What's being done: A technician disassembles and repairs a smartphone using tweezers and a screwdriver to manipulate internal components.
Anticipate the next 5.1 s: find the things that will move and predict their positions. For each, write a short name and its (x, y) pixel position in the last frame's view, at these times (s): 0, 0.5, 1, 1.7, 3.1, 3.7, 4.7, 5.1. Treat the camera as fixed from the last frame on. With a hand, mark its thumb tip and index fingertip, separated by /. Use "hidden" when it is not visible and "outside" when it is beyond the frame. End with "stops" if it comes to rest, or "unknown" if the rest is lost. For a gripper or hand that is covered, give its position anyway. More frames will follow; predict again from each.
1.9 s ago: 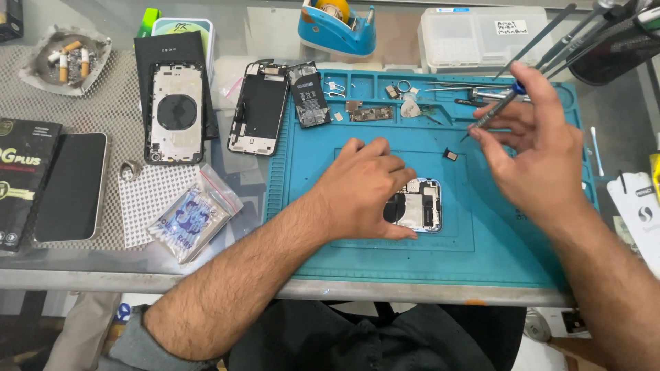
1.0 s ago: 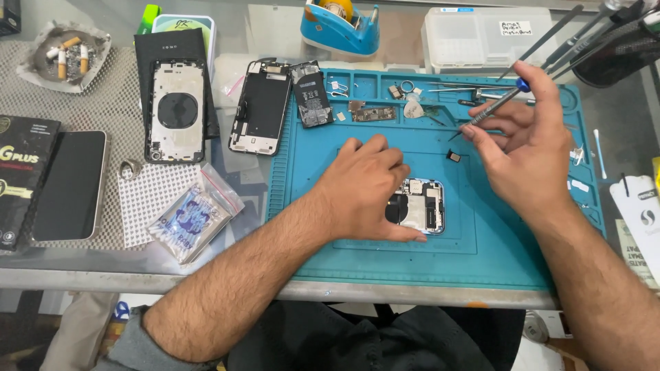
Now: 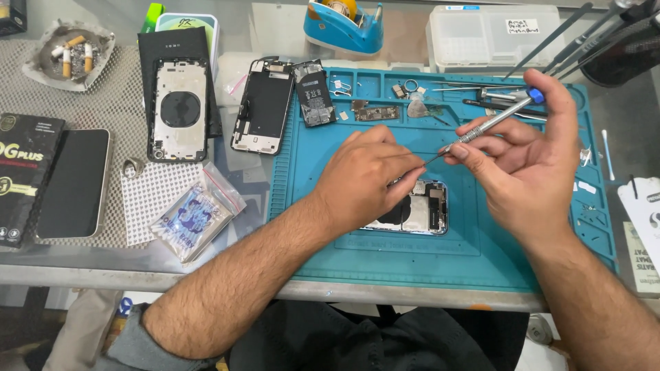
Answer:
blue-capped precision screwdriver: (489, 124) (490, 128) (488, 128) (487, 129) (446, 155) (435, 162) (435, 173) (432, 167)
left hand: (422, 175)/(423, 169) (420, 172)/(420, 169) (421, 173)/(419, 171) (420, 175)/(417, 172) (393, 171)/(403, 164) (389, 181)/(388, 177) (400, 244)/(400, 178) (399, 245)/(401, 178)
right hand: (458, 148)/(523, 78) (454, 152)/(525, 82) (453, 154)/(521, 84) (451, 155)/(519, 87) (427, 181)/(458, 124) (422, 183)/(443, 135) (428, 173)/(437, 152) (438, 177)/(439, 141)

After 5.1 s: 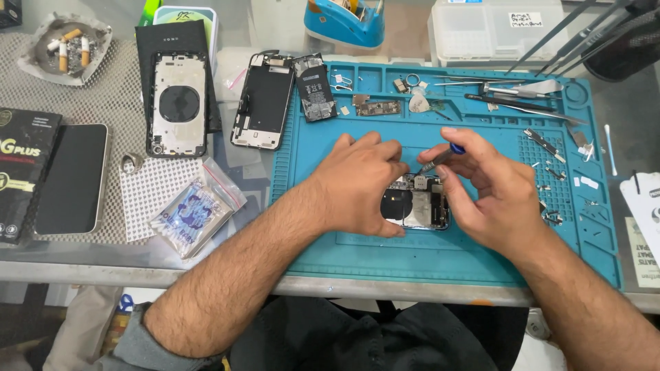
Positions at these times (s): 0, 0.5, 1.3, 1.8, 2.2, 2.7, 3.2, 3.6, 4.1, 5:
blue-capped precision screwdriver: (437, 160) (437, 170) (478, 167) (469, 178) (618, 88) (522, 101) (511, 101) stops
gray metal precision screwdriver: (507, 91) (507, 91) (507, 91) (507, 91) (507, 91) (507, 91) (506, 88) (549, 73) (491, 100) (496, 117)
left hand: (401, 240)/(402, 173) (401, 239)/(402, 175) (402, 240)/(401, 177) (403, 239)/(401, 175) (402, 240)/(404, 171) (403, 241)/(405, 170) (402, 240)/(404, 169) (403, 237)/(407, 170) (405, 237)/(406, 171) (425, 169)/(423, 154)
right hand: (441, 171)/(442, 134) (424, 170)/(440, 147) (435, 169)/(449, 138) (426, 170)/(435, 147) (530, 101)/(603, 12) (530, 93)/(515, 88) (524, 87)/(513, 86) (509, 101)/(547, 39) (466, 117)/(499, 63) (470, 131)/(520, 75)

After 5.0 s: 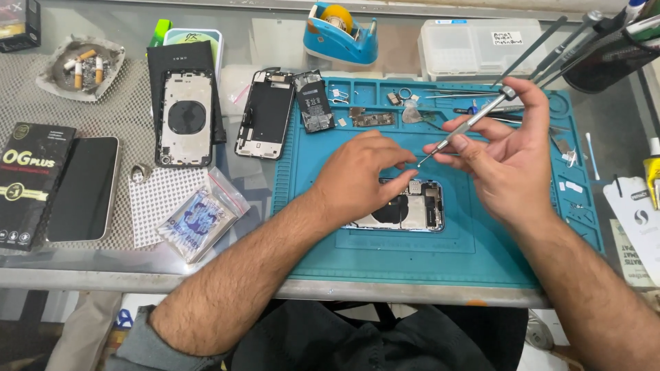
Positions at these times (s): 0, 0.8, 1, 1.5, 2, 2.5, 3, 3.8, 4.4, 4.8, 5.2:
gray metal precision screwdriver: (470, 123) (480, 135) (478, 136) (475, 144) (471, 146) (451, 157) (430, 170) (424, 179) stops
left hand: (417, 175)/(416, 161) (417, 174)/(417, 166) (417, 174)/(417, 168) (419, 176)/(418, 169) (422, 179)/(416, 167) (399, 197)/(402, 163) (394, 244)/(394, 175) (392, 242)/(392, 178) (392, 242)/(392, 177) (391, 242)/(392, 177) (389, 237)/(390, 180)
right hand: (457, 139)/(499, 87) (456, 156)/(518, 116) (455, 157)/(517, 118) (448, 164)/(519, 129) (442, 170)/(515, 130) (433, 188)/(480, 139) (419, 193)/(447, 151) (418, 196)/(438, 165) (421, 194)/(440, 174) (418, 197)/(440, 176) (418, 188)/(429, 169)

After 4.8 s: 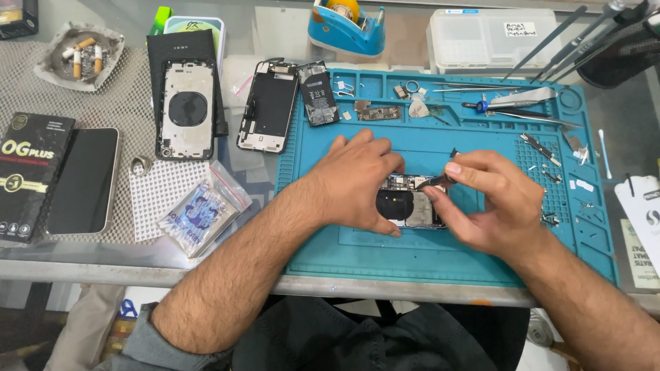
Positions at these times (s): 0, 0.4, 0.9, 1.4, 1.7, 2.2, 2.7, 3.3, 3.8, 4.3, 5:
gray metal precision screwdriver: (437, 180) (436, 178) (452, 165) (495, 92) (475, 89) (483, 90) (492, 91) stops
small SIM card tray: (455, 154) (455, 154) (455, 154) (455, 154) (455, 154) (455, 154) (456, 151) (428, 144) (417, 141) (418, 144) (423, 143)
left hand: (396, 238)/(398, 172) (394, 233)/(396, 174) (397, 238)/(399, 172) (416, 232)/(397, 176) (350, 113)/(343, 121) (337, 132)/(328, 62) (384, 151)/(388, 118) (423, 153)/(430, 143) (407, 142)/(415, 142) (403, 144)/(412, 150) (413, 142)/(420, 140)
right hand: (425, 193)/(450, 171) (426, 183)/(438, 164) (441, 179)/(468, 146) (519, 97)/(505, 88) (495, 100)/(483, 85) (458, 118)/(459, 99) (459, 161)/(447, 142) (437, 151)/(431, 126) (435, 146)/(430, 135) (424, 149)/(425, 140) (430, 145)/(431, 143)

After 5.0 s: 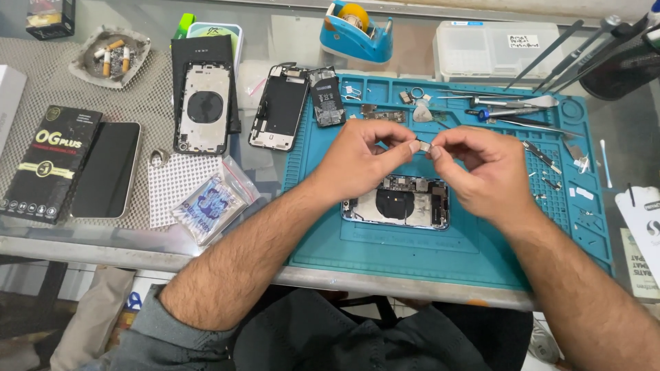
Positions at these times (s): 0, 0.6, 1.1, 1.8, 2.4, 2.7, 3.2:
small SIM card tray: (424, 146) (419, 147) (416, 144) (395, 126) (411, 138) stops
left hand: (414, 145)/(421, 144) (413, 148)/(413, 153) (411, 143)/(416, 146) (384, 125)/(396, 132) (404, 138)/(406, 147) stops
right hand: (431, 149)/(431, 147) (446, 141)/(447, 116) (423, 143)/(419, 140) (424, 151)/(419, 154) outside outside outside

